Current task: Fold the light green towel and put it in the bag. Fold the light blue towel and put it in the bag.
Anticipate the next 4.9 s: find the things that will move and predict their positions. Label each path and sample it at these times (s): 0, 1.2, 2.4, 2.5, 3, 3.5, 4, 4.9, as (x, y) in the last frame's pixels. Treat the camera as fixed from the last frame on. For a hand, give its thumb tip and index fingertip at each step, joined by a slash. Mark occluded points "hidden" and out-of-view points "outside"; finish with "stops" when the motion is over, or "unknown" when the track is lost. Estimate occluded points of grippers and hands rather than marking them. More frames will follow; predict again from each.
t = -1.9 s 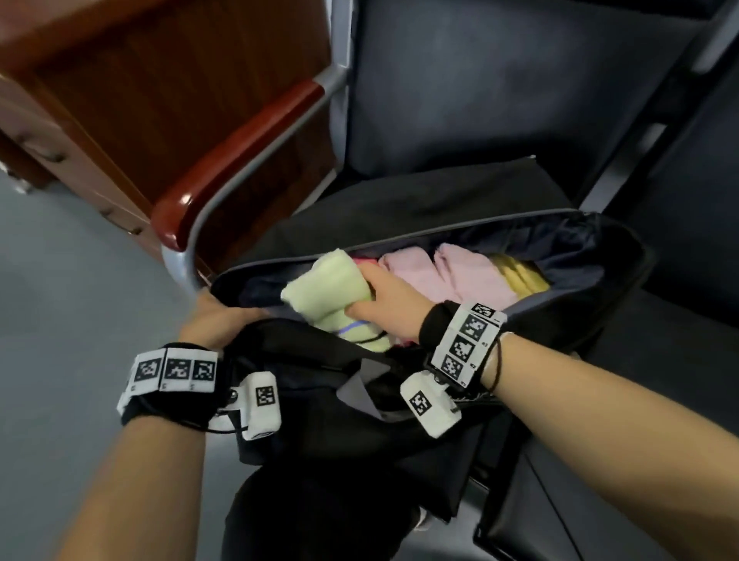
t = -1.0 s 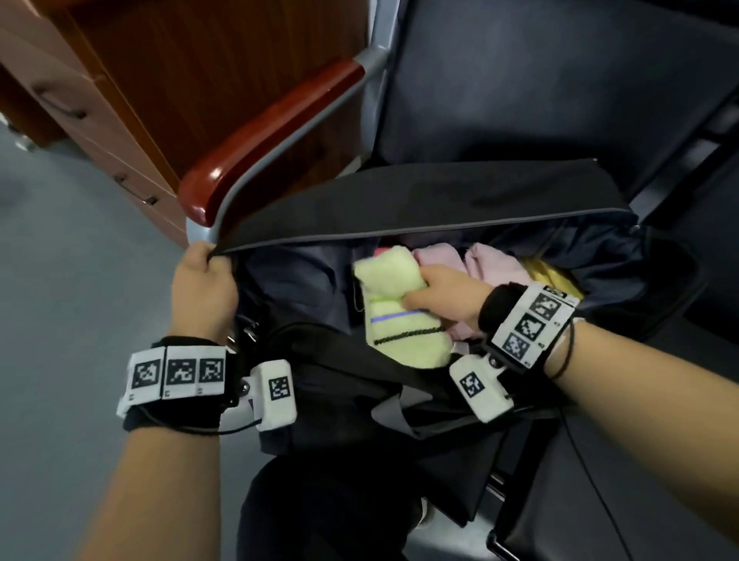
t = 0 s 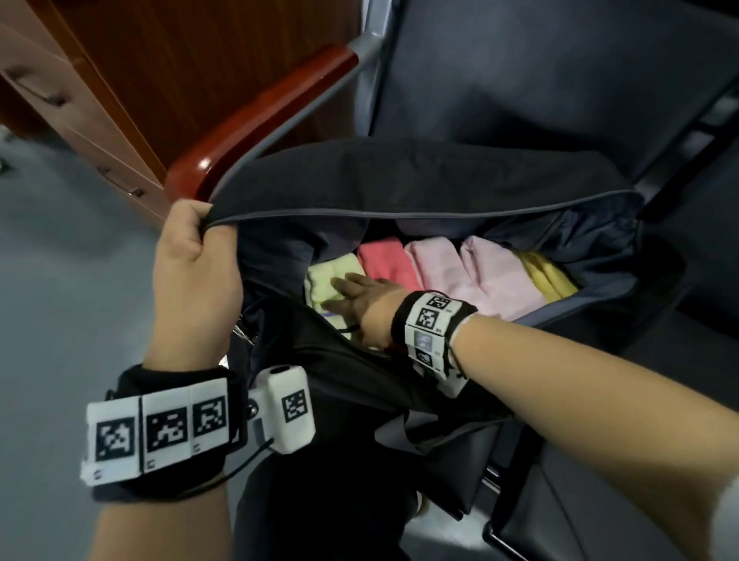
light green striped towel: (331, 289) hidden hidden hidden hidden hidden (548, 489) (548, 489)
black duffel bag: (439, 289) (494, 363) stops
left hand: (224, 207)/(233, 220) outside outside outside outside outside outside outside
right hand: (354, 340)/(326, 303) outside outside outside outside outside outside outside

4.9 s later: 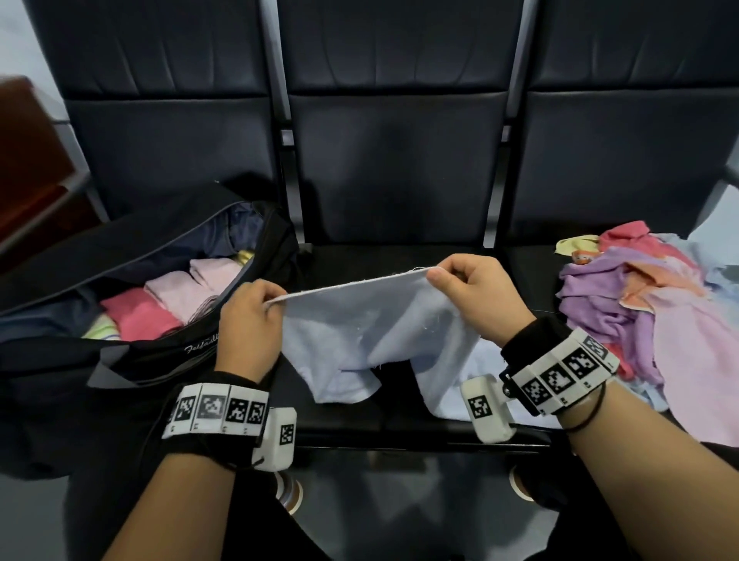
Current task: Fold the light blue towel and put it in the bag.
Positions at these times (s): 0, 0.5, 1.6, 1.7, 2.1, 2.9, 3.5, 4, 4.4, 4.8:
light blue towel: (375, 330) (354, 346) (384, 339) (377, 338) (389, 360) (388, 373) (380, 381) (340, 346) (333, 332) (362, 288)
left hand: (273, 302)/(286, 299) (161, 272)/(176, 258) (288, 264)/(294, 261) (261, 257)/(267, 254) (259, 239)/(265, 239) (384, 300)/(383, 285) (383, 312)/(394, 295) (279, 253)/(285, 238) (236, 232)/(246, 218) (204, 210)/(211, 194)
right hand: (429, 270)/(436, 286) (460, 327)/(469, 337) (444, 339)/(452, 346) (451, 331)/(459, 340) (475, 311)/(467, 299) (392, 312)/(391, 315) (384, 305)/(391, 309) (450, 381)/(460, 379) (462, 322)/(459, 325) (505, 233)/(509, 236)

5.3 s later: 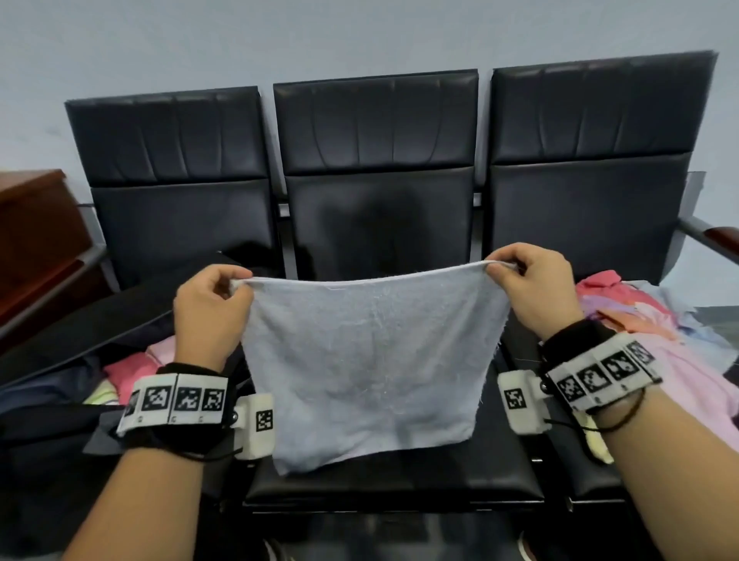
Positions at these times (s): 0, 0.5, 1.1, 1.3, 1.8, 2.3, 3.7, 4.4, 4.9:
light blue towel: (372, 364) (372, 292) (379, 440) (379, 433) (374, 429) (382, 424) (345, 417) (346, 414) (364, 423)
left hand: (242, 284)/(251, 274) (235, 271)/(243, 263) (268, 411)/(276, 409) (274, 404)/(282, 403) (284, 434)/(289, 429) (306, 418)/(313, 407) (355, 478)/(351, 443) (314, 446)/(323, 436) (325, 415)/(318, 424)
right hand: (491, 266)/(486, 265) (496, 256)/(491, 253) (477, 385)/(480, 389) (468, 371)/(468, 375) (458, 409)/(466, 407) (446, 392)/(439, 384) (378, 452)/(360, 448) (389, 430)/(379, 428) (396, 407)/(397, 402)

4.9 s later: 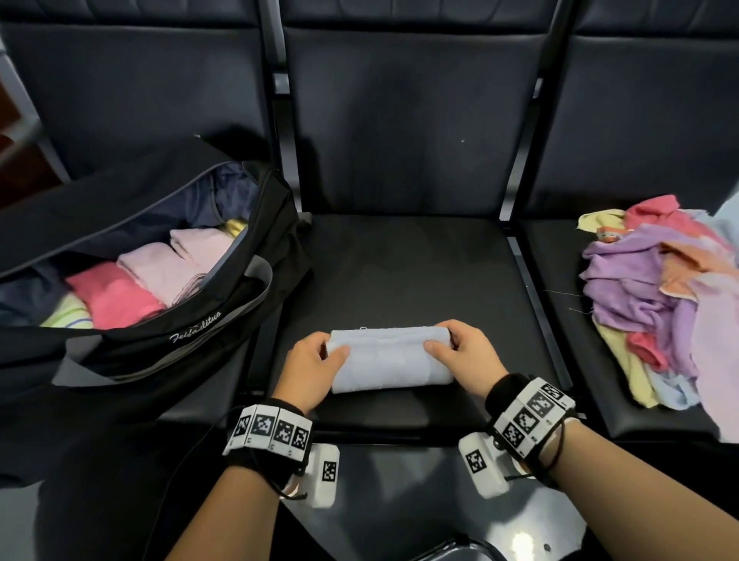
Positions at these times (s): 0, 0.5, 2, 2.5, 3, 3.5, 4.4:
light blue towel: (389, 359) (388, 366) (144, 232) (21, 263) (16, 306) (61, 299) hidden
black duffel bag: (141, 295) (141, 295) (141, 295) (193, 305) (200, 301) (125, 287) (124, 286)
left hand: (343, 348)/(336, 357) (343, 352)/(333, 348) (55, 254)/(46, 241) outside outside outside outside
right hand: (427, 343)/(428, 337) (418, 354)/(428, 352) (135, 229)/(145, 197) (31, 260)/(27, 236) (27, 331)/(18, 314) (59, 313)/(83, 300) outside

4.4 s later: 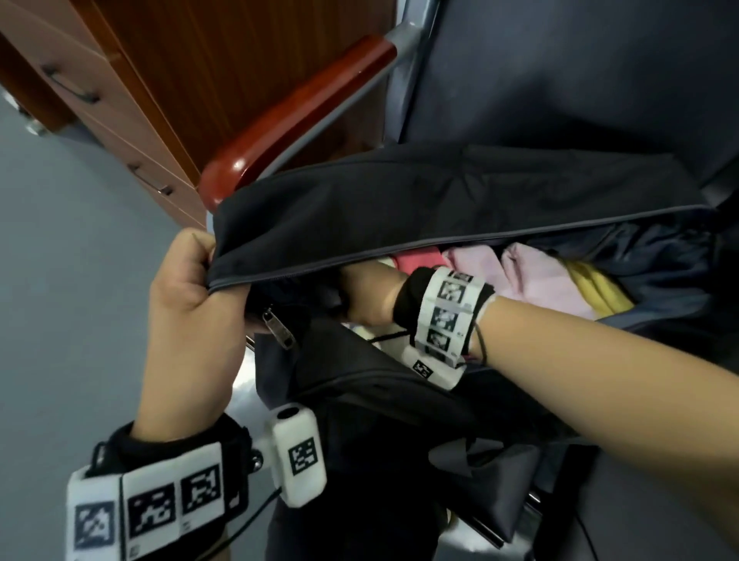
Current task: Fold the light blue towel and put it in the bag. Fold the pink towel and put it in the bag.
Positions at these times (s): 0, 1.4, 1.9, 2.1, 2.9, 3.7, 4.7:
black duffel bag: (462, 301) (324, 195) stops
left hand: (255, 253)/(245, 264) outside outside outside outside outside outside
right hand: (325, 309)/(326, 296) outside outside outside unknown

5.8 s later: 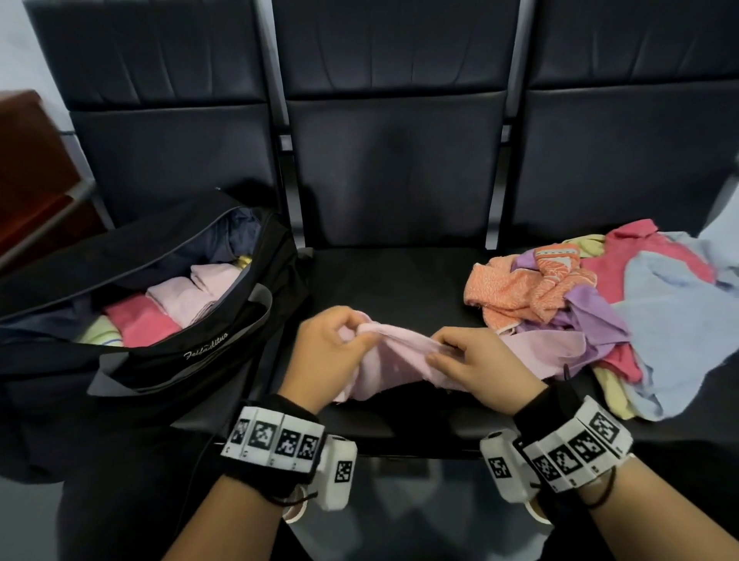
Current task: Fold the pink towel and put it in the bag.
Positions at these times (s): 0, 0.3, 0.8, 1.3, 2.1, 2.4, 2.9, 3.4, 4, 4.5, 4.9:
light pink towel: (416, 359) (379, 354) (374, 362) (370, 392) (366, 396) (342, 363) (313, 329) (313, 309) (358, 330) (365, 206) (378, 349)
left hand: (375, 333)/(371, 335) (272, 284)/(268, 295) (329, 279)/(321, 275) (367, 331)/(363, 312) (354, 330)/(365, 324) (282, 286)/(296, 277) (206, 251)/(219, 237) (162, 241)/(180, 226) (202, 240)/(219, 225) (206, 190)/(215, 176) (265, 369)/(278, 367)
right hand: (428, 358)/(435, 365) (460, 341)/(452, 345) (428, 313)/(413, 296) (376, 345)/(376, 345) (366, 350)/(369, 352) (410, 388)/(424, 385) (434, 313)/(431, 313) (465, 262)/(470, 263) (488, 203)/(482, 206) (522, 168)/(515, 158) (482, 356)/(482, 358)

